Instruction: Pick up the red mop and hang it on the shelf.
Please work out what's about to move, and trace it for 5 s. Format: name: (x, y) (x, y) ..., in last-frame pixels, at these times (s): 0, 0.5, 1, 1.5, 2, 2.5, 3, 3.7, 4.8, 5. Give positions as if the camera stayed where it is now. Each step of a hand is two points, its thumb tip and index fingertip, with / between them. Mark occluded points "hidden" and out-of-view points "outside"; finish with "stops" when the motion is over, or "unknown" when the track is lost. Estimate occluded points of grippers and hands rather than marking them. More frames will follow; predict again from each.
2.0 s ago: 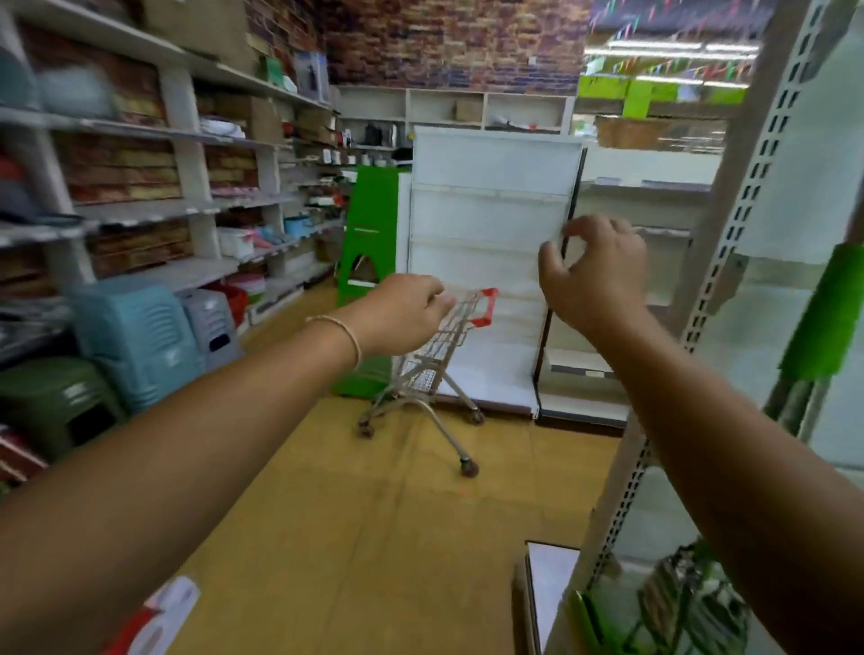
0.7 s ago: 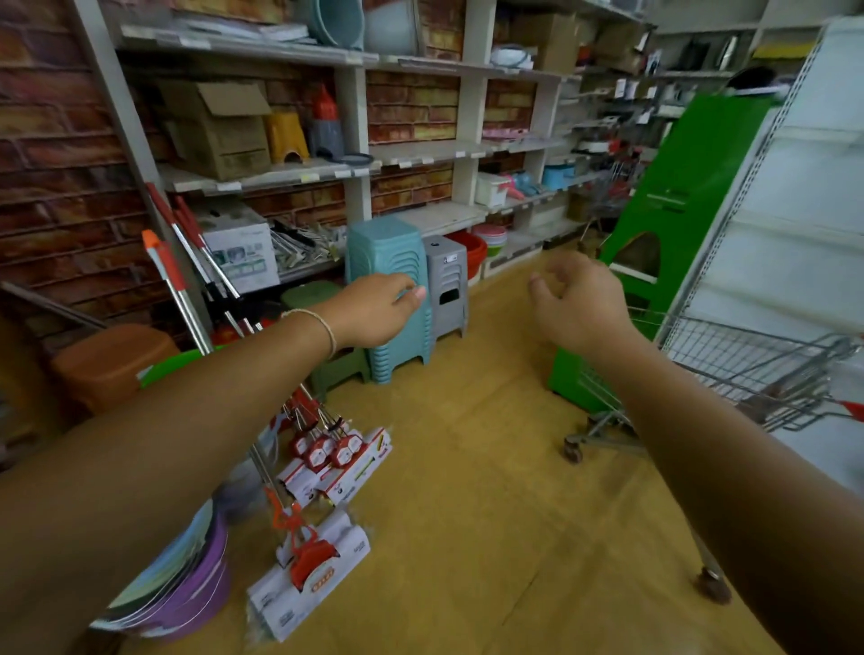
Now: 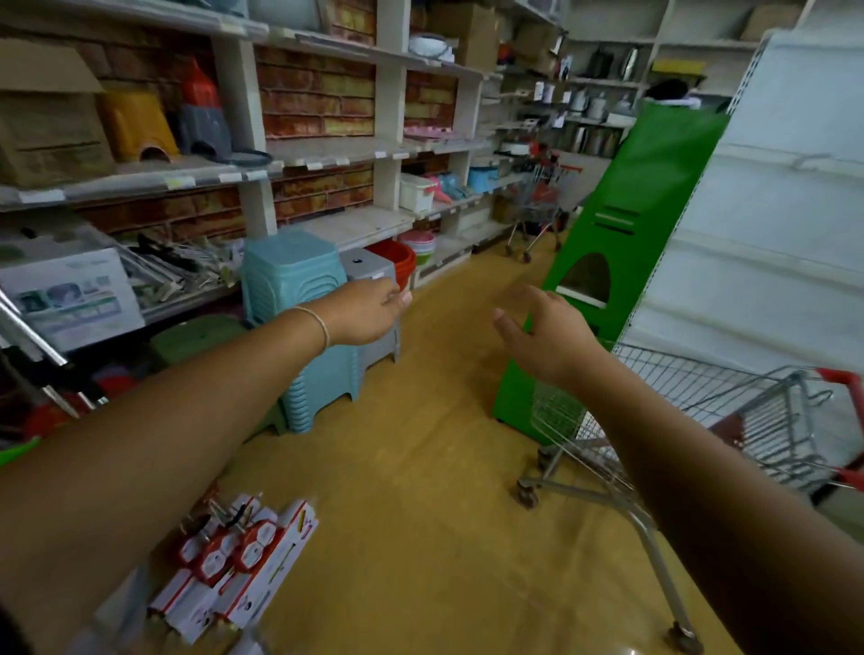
red mop with black foam grip: (67, 378) (67, 378) (67, 378) (67, 378) (67, 378) (67, 378) (67, 378) (86, 378) (122, 372) (141, 376)
left hand: (411, 292)/(396, 304) (390, 250)/(380, 263) (345, 211)/(334, 220) (258, 222)/(242, 226) (115, 229)/(99, 241) (55, 294)/(37, 306) (72, 308)/(63, 323) (46, 335)/(41, 346) (91, 328)/(85, 340) (111, 330)/(108, 342)
right hand: (493, 311)/(512, 289) (442, 246)/(452, 235) (401, 204)/(403, 199) (304, 216)/(301, 205) (188, 213)/(185, 203) (113, 264)/(114, 264) (87, 288)/(81, 291) (24, 315)/(26, 323) (51, 301)/(73, 298) (70, 300)/(92, 306)

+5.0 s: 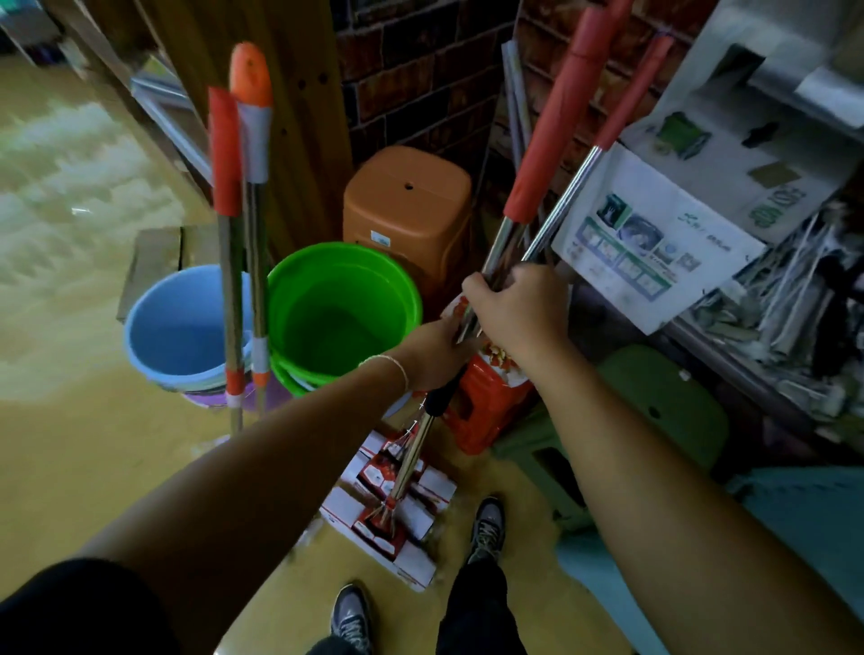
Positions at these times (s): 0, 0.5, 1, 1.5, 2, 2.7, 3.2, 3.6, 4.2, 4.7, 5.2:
red mop with black foam grip: (440, 394) (398, 478) (412, 654) outside hidden hidden hidden hidden hidden hidden hidden
left hand: (479, 339)/(467, 340) (441, 444)/(430, 420) (468, 638)/(462, 580) outside unknown
right hand: (472, 275)/(486, 304) (415, 384)/(428, 413) (421, 654)/(466, 651) unknown

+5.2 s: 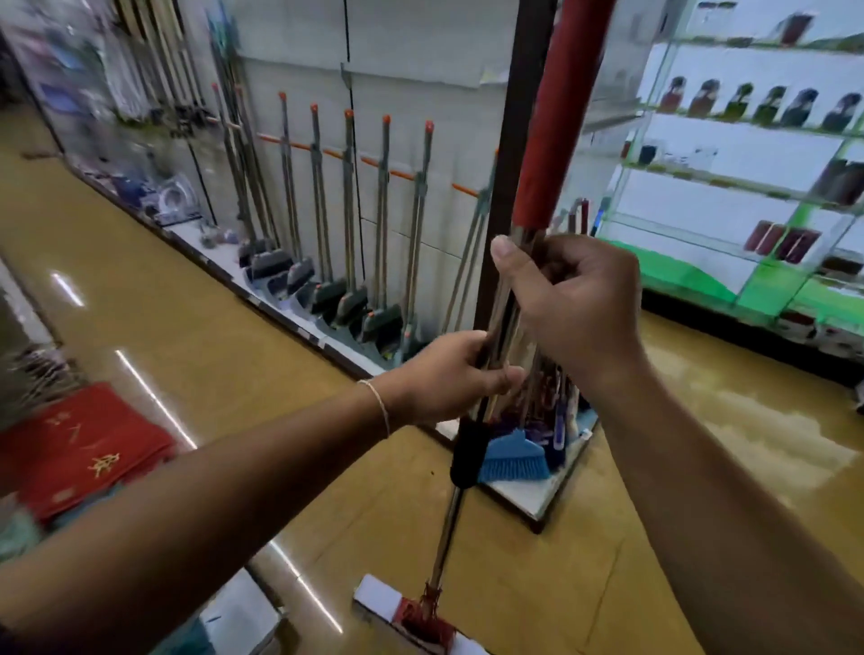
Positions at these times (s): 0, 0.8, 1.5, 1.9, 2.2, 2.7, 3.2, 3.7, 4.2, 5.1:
red mop with black foam grip: (468, 452) (354, 267) (238, 194) (205, 170) (175, 157) (85, 150) outside outside outside outside
left hand: (519, 371)/(512, 374) (369, 230)/(365, 237) (249, 169)/(246, 175) (205, 151)/(202, 156) (165, 145)/(162, 146) (41, 112)/(37, 129) outside outside outside outside
right hand: (500, 236)/(520, 283) (329, 145)/(333, 154) (203, 98)/(210, 108) (165, 88)/(170, 95) (124, 80)/(126, 89) outside outside outside outside outside

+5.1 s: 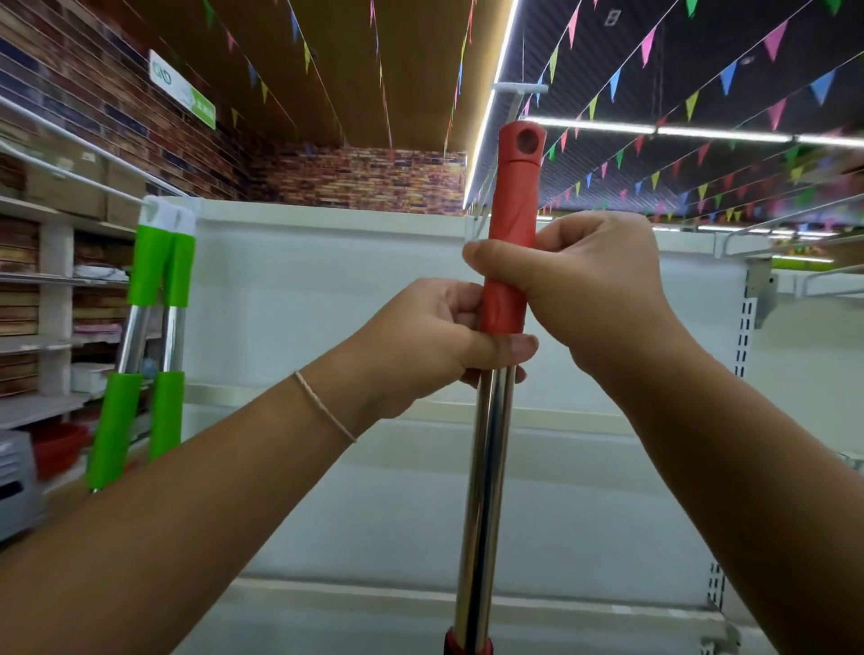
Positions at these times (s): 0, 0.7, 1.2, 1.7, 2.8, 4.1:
red mop with black foam grip: (468, 646) (484, 589) (506, 582) (473, 570) (455, 548) hidden
left hand: (526, 350)/(526, 322) (517, 337)/(516, 317) (527, 328)/(529, 311) (504, 342)/(499, 340) (484, 333)/(481, 344) outside
right hand: (472, 246)/(513, 270) (469, 249)/(500, 266) (482, 243)/(512, 262) (462, 278)/(485, 296) (454, 286)/(472, 302) outside

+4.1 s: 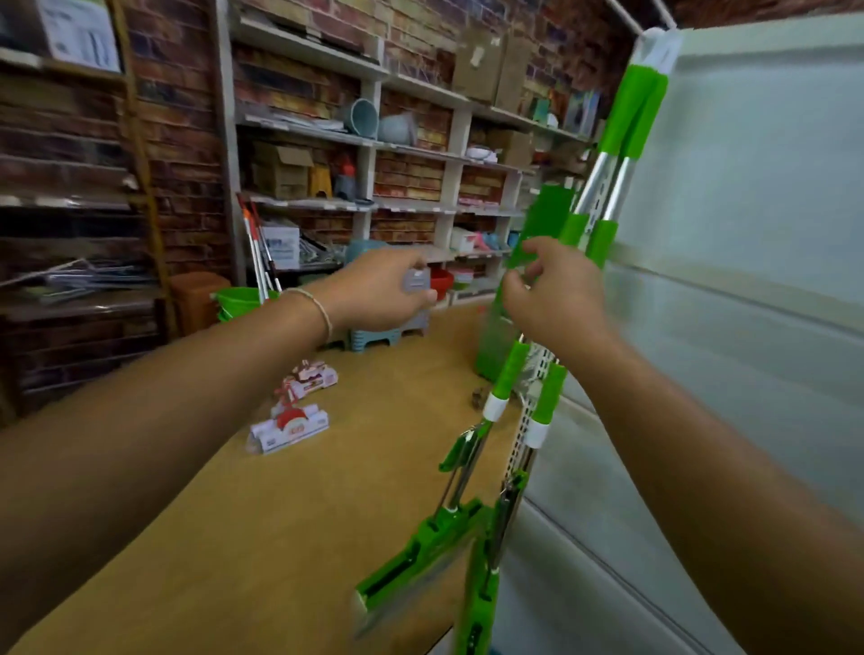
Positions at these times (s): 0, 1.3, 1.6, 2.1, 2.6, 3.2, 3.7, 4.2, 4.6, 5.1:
left hand: (440, 290)/(432, 260) (203, 239)/(200, 234) (236, 229)/(233, 224) (264, 228)/(263, 224) (287, 212)/(288, 211) (356, 217)/(356, 216) (380, 218)/(381, 216) (373, 207)/(373, 205) (360, 208)/(360, 208) (339, 206)/(334, 206)
right hand: (512, 267)/(522, 241) (273, 234)/(293, 224) (284, 226)/(301, 216) (294, 223)/(310, 215) (317, 209)/(331, 204) (378, 212)/(386, 209) (399, 212)/(406, 209) (390, 202)/(396, 199) (376, 201)/(381, 199) (355, 200)/(356, 199)

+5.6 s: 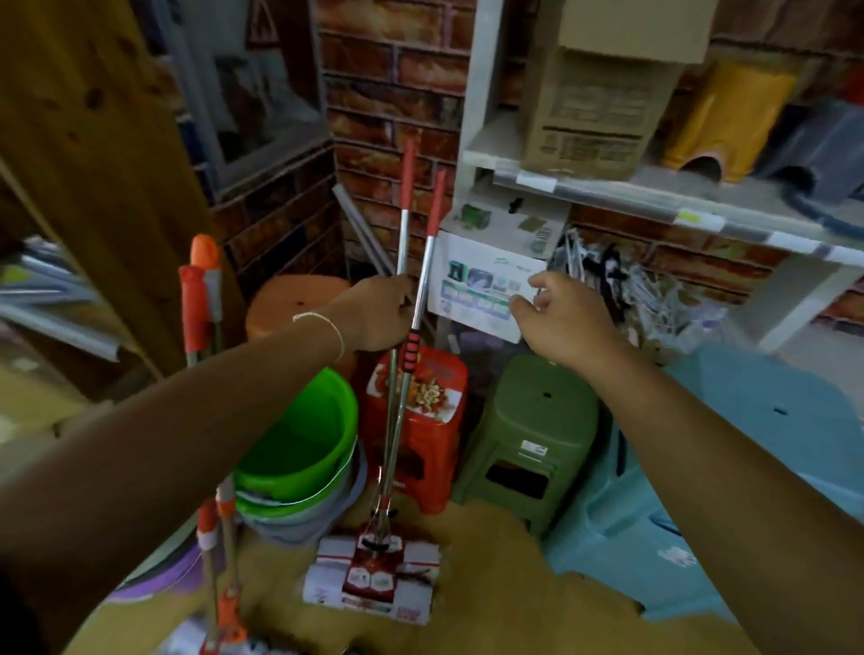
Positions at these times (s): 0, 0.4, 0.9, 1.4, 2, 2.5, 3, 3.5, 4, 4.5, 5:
red mop with red-and-black striped grip: (410, 351) (410, 351) (410, 351) (408, 356) (399, 395) (379, 448) (384, 490) (409, 572) outside outside hidden
left hand: (409, 307)/(407, 299) (369, 289)/(370, 277) (382, 299)/(371, 303) (395, 311)/(387, 318) (413, 343)/(405, 335) (381, 393)/(383, 384) (395, 466)/(391, 443) (422, 564)/(428, 546) outside unknown
right hand: (511, 294)/(529, 279) (441, 261)/(457, 254) (417, 287)/(431, 295) (411, 268)/(430, 269) (404, 291)/(412, 298) (367, 350)/(384, 353) (374, 424)/(394, 414) (399, 538)/(413, 509) outside unknown

